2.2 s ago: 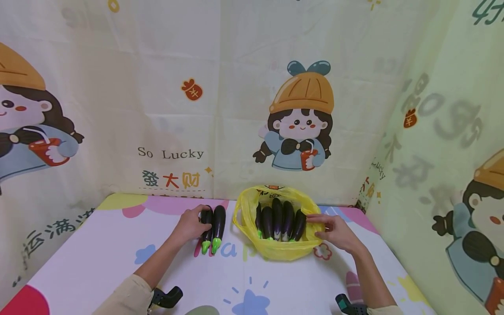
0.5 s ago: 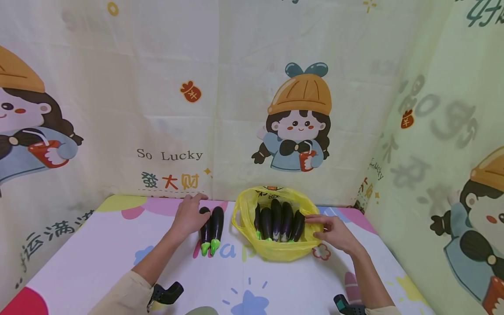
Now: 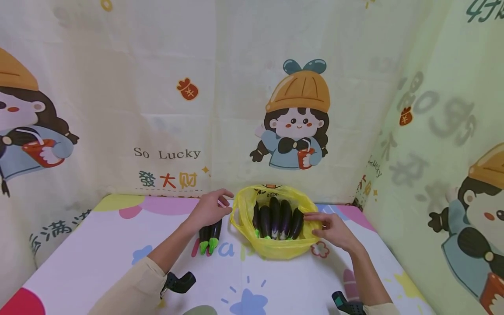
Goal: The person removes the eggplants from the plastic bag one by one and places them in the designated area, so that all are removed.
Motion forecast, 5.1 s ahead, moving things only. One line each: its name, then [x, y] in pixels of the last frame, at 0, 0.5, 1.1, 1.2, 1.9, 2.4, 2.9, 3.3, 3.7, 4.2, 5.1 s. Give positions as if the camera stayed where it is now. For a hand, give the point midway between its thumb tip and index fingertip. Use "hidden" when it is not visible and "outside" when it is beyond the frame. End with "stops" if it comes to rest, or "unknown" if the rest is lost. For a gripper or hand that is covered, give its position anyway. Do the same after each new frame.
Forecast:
purple eggplant with green stem: [265, 221] [265, 221] [265, 221] [265, 221] [264, 230] [266, 233] hidden hidden hidden [268, 226] [260, 211]
left hand: [231, 206] [256, 208] [268, 215] [268, 216] [269, 219] [271, 223] [272, 226] [271, 228] [272, 226] [271, 220] [263, 210]

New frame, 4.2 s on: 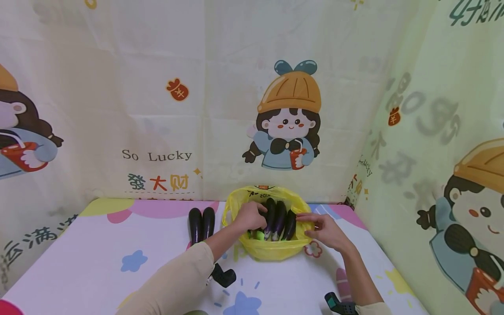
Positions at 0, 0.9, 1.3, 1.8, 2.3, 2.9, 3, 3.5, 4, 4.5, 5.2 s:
purple eggplant with green stem: [261, 227] [253, 213] [245, 212] [223, 211] [198, 213] [181, 220] [179, 221] [177, 228] [180, 231] stops
left hand: [265, 221] [256, 211] [245, 211] [223, 211] [198, 213] [179, 220] [177, 222] [176, 228] stops

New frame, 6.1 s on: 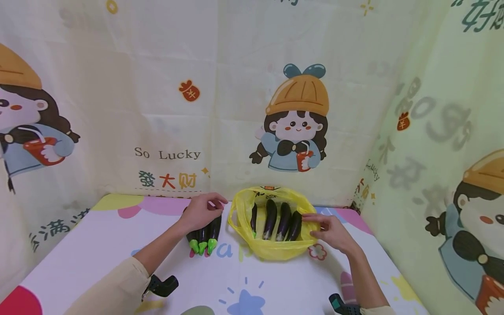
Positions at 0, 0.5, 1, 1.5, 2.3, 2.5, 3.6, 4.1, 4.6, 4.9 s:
left hand: [223, 209] [243, 215] [257, 216] [264, 214] [271, 216] [273, 217] [277, 223] [276, 223] [277, 219] [278, 219]

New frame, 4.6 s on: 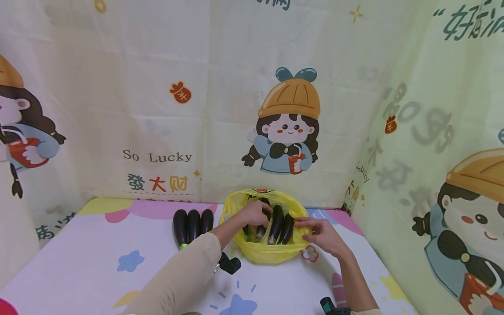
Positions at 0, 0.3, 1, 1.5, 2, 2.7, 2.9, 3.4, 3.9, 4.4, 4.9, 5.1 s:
purple eggplant with pale stem: [264, 220] [264, 219] [259, 220] [252, 222] [239, 220] [216, 219] [206, 221] [190, 220] [179, 220] [168, 228] [166, 233] [166, 234]
left hand: [270, 221] [270, 221] [265, 222] [258, 225] [244, 223] [217, 223] [208, 224] [193, 221] [181, 221] [170, 225] [167, 230] [167, 232]

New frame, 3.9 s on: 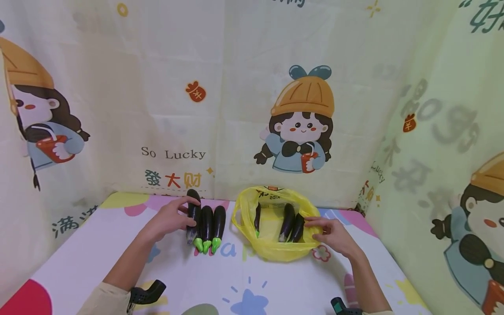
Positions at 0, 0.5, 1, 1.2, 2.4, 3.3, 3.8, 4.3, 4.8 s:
purple eggplant with pale stem: [193, 215] [183, 222] [181, 227] [181, 228] [182, 230] [186, 226] stops
left hand: [195, 216] [184, 220] [181, 225] [182, 226] [180, 220] [185, 202] [219, 195] [245, 200] [265, 205]

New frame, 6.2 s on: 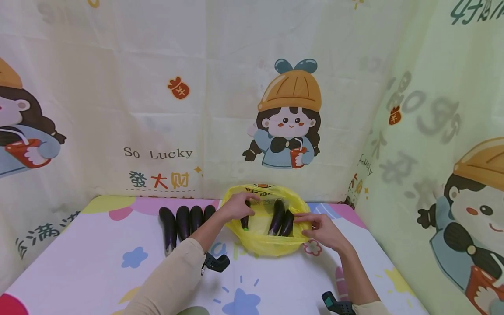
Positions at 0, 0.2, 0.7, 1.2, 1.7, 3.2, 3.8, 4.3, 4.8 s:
left hand: [258, 209] [254, 208] [249, 210] [248, 214] [248, 214] [253, 213] [254, 210] [254, 211] [250, 214]

